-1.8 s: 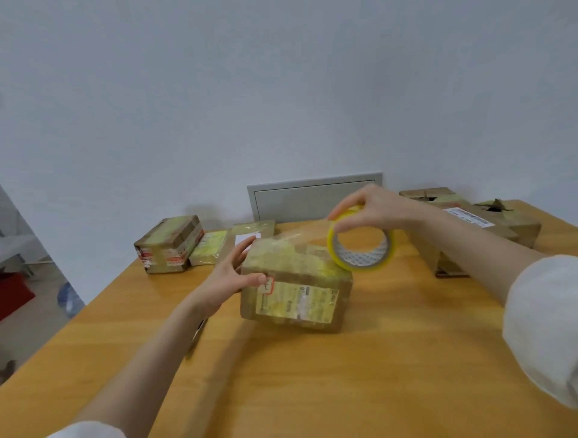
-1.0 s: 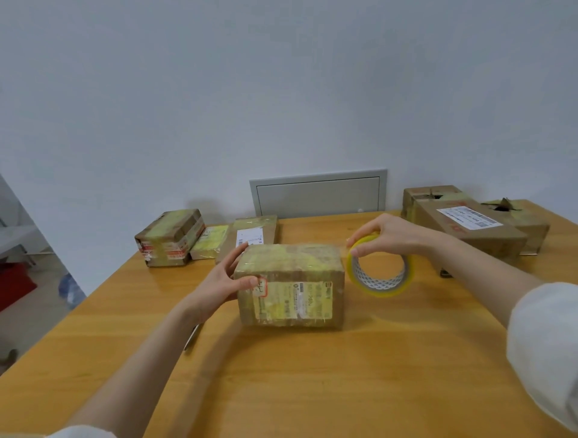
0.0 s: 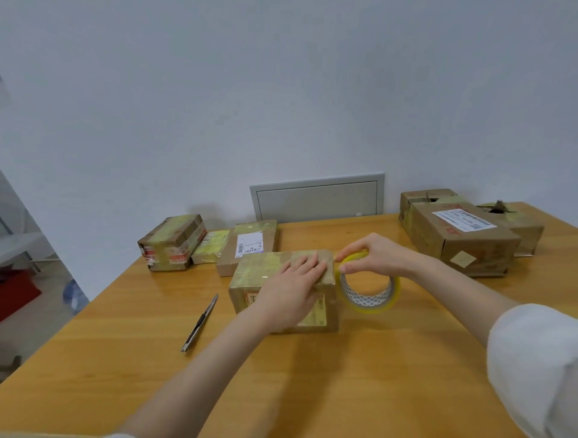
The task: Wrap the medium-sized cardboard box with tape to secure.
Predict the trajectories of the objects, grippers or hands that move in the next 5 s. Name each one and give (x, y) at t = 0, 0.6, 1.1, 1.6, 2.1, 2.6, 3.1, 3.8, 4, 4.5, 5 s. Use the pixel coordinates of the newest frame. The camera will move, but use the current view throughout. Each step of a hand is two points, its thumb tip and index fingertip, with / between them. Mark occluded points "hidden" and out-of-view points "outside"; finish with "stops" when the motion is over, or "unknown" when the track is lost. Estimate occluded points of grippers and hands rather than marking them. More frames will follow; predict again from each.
medium cardboard box with yellow label: (284, 291) (283, 278) (274, 274) (256, 265) (253, 265) (249, 274) (259, 276) stops
yellow packing tape roll: (367, 282) (356, 264) (353, 253) (367, 268) (386, 269) (398, 267) (394, 280) (362, 284) (369, 285) (377, 272) (375, 272)
slim metal utility knife: (201, 322) (201, 322) (201, 322) (201, 322) (201, 322) hidden hidden (204, 311) (181, 290) (305, 237) (309, 244)
left hand: (320, 287)/(328, 253) (328, 285)/(321, 226) (310, 277)/(299, 217) (308, 290)/(305, 222) (308, 292)/(305, 230) (297, 294)/(296, 230) (303, 288)/(301, 234) (205, 317)/(200, 315) (177, 302)/(179, 307) (290, 247)/(289, 250) (297, 251)/(295, 259)
right hand: (335, 269)/(331, 261) (350, 256)/(346, 223) (349, 221)/(338, 217) (348, 246)/(356, 253) (359, 251)/(374, 250) (364, 255)/(380, 260) (365, 256)/(384, 269) (342, 255)/(360, 272) (350, 254)/(367, 270) (357, 257)/(369, 259) (351, 257)/(353, 250)

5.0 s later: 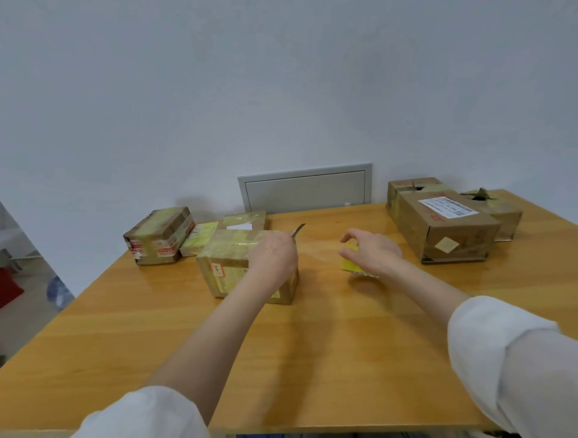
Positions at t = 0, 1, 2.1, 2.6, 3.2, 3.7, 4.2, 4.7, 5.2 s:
yellow packing tape roll: (363, 259) (351, 267) (351, 265) (349, 266) (344, 266) (345, 262) (345, 261) (346, 261) (355, 259)
slim metal utility knife: (296, 232) (305, 257) (313, 256) (313, 256) (306, 256) (309, 251) (312, 244) (314, 264) (316, 281)
left hand: (286, 240)/(284, 249) (300, 266)/(298, 278) (309, 264)/(307, 276) (307, 266)/(307, 278) (300, 268)/(299, 272) (292, 289)/(292, 290) (309, 255)/(303, 262) (304, 269)/(303, 271) (308, 284)/(305, 287)
right hand: (339, 245)/(341, 239) (331, 249)/(336, 249) (332, 243)/(334, 247) (331, 245)/(332, 250) (325, 246)/(325, 250) (327, 244)/(327, 249) (328, 243)/(328, 247) (328, 244)/(327, 248) (342, 237)/(343, 243)

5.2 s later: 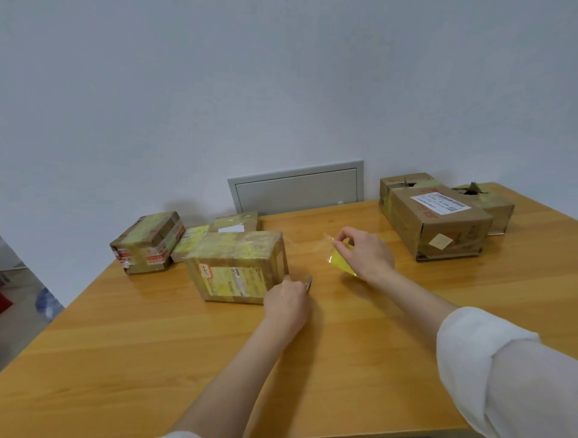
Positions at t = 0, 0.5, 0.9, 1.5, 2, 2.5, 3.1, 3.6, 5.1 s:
medium cardboard box with yellow label: (238, 266) (238, 266) (238, 266) (238, 266) (238, 270) (247, 271) (290, 271) (291, 272) (230, 221)
yellow packing tape roll: (349, 260) (378, 253) (399, 255) (422, 273) stops
slim metal utility knife: (309, 285) (314, 321) stops
left hand: (302, 288)/(299, 290) (367, 239)/(364, 236) (392, 228)/(391, 227) (355, 245)/(367, 246) (219, 234)/(209, 230) (220, 245)/(217, 261) (263, 238)/(259, 217) (279, 247)/(276, 231) (205, 208)/(209, 211)
right hand: (335, 237)/(336, 244) (371, 226)/(371, 230) (386, 244)/(401, 222) (392, 284)/(390, 250) (243, 245)/(265, 223) (257, 255)/(285, 235) (294, 258)/(308, 209) (299, 277)/(284, 231) (233, 206)/(244, 215)

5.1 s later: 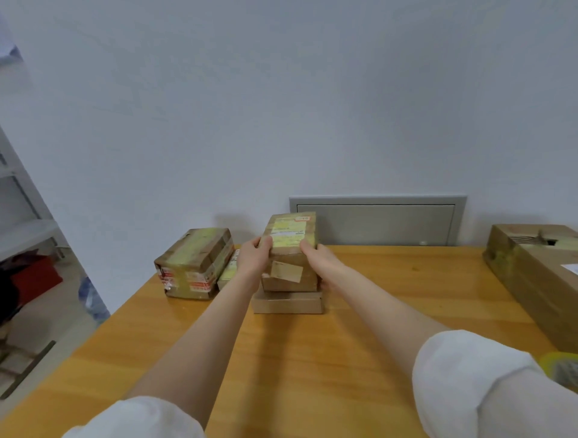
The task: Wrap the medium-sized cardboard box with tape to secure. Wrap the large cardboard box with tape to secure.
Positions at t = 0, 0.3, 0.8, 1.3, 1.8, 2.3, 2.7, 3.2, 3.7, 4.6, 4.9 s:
yellow packing tape roll: (562, 370) (562, 370) (562, 370) outside outside outside stops
slim metal utility knife: outside outside outside outside outside (327, 427) stops
large cardboard box with white label: (542, 280) (542, 280) (542, 280) (542, 280) (542, 280) (542, 280) (567, 290) (471, 297) (438, 359) (433, 350) (443, 351)
left hand: (268, 236)/(270, 238) (308, 230)/(309, 216) (494, 328)/(491, 306) (482, 371)/(454, 347) (373, 378)/(373, 374) (393, 364)/(389, 344) outside (487, 299)/(458, 299) (407, 346)/(394, 329) (372, 345)/(350, 342) (374, 357)/(361, 343)
right hand: (302, 239)/(310, 249) (333, 248)/(348, 238) (531, 334)/(515, 312) outside outside outside/(554, 369) outside (533, 312)/(571, 302) (452, 404)/(476, 337) (472, 416)/(446, 355) (457, 415)/(434, 347)

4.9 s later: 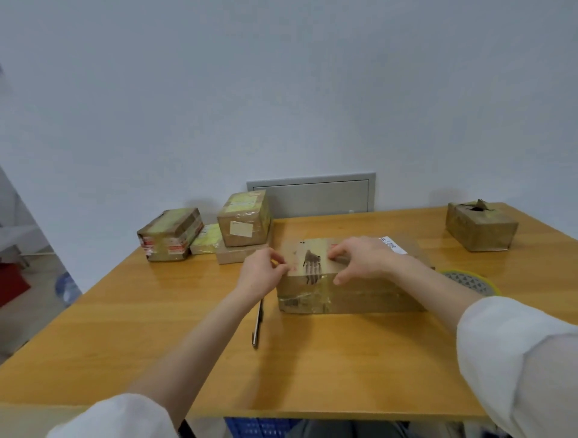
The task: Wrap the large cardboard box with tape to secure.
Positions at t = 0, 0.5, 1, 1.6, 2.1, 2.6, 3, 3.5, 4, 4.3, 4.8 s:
large cardboard box with white label: (352, 275) (354, 274) (353, 273) (354, 274) (353, 274) (354, 274) (353, 274) (332, 263) (338, 265) (340, 270) (343, 272)
left hand: (289, 261)/(283, 257) (326, 275)/(316, 247) (335, 286)/(317, 246) (321, 290)/(308, 234) (323, 297)/(317, 245) (300, 245)/(288, 221) (289, 239)/(284, 222) (295, 246)/(288, 253) (317, 261)/(313, 266) (319, 263)/(316, 249) (360, 273)/(338, 242)
right hand: (331, 282)/(326, 254) (318, 281)/(332, 259) (323, 284)/(329, 256) (324, 274)/(329, 242) (321, 283)/(325, 249) (322, 282)/(327, 244) (320, 284)/(319, 249) (355, 254)/(344, 242) (356, 256)/(356, 250) (365, 251)/(361, 246) (436, 294)/(443, 289)

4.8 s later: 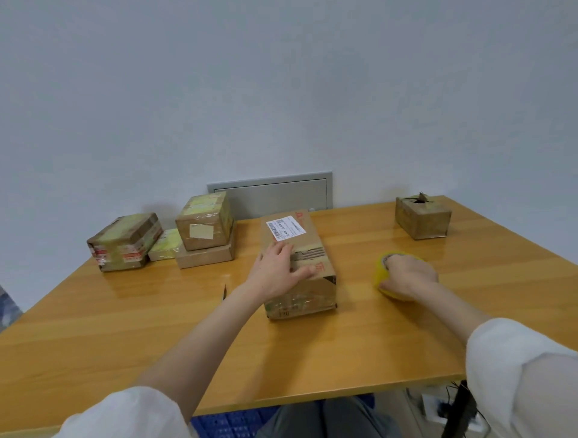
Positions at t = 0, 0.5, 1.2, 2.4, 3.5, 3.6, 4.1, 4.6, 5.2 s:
yellow packing tape roll: (400, 276) (338, 225) (318, 213) (364, 256) (354, 267) (356, 267) (358, 263) (325, 207) (293, 211)
large cardboard box with white label: (298, 265) (296, 260) (296, 260) (296, 260) (292, 261) (294, 260) (298, 259) (308, 250) (293, 259)
left hand: (314, 264)/(294, 237) (313, 216)/(289, 200) (269, 196)/(269, 204) (241, 254)/(243, 260) (272, 253)/(270, 248) (271, 253)/(270, 252) (336, 270)/(307, 235) (292, 228)/(290, 215) (313, 249)/(272, 237)
right hand: (383, 278)/(389, 274) (326, 228)/(335, 232) (312, 194)/(315, 205) (329, 240)/(348, 245) (319, 252)/(336, 256) (324, 249)/(340, 252) (349, 262)/(351, 239) (315, 196)/(316, 176) (286, 204)/(292, 180)

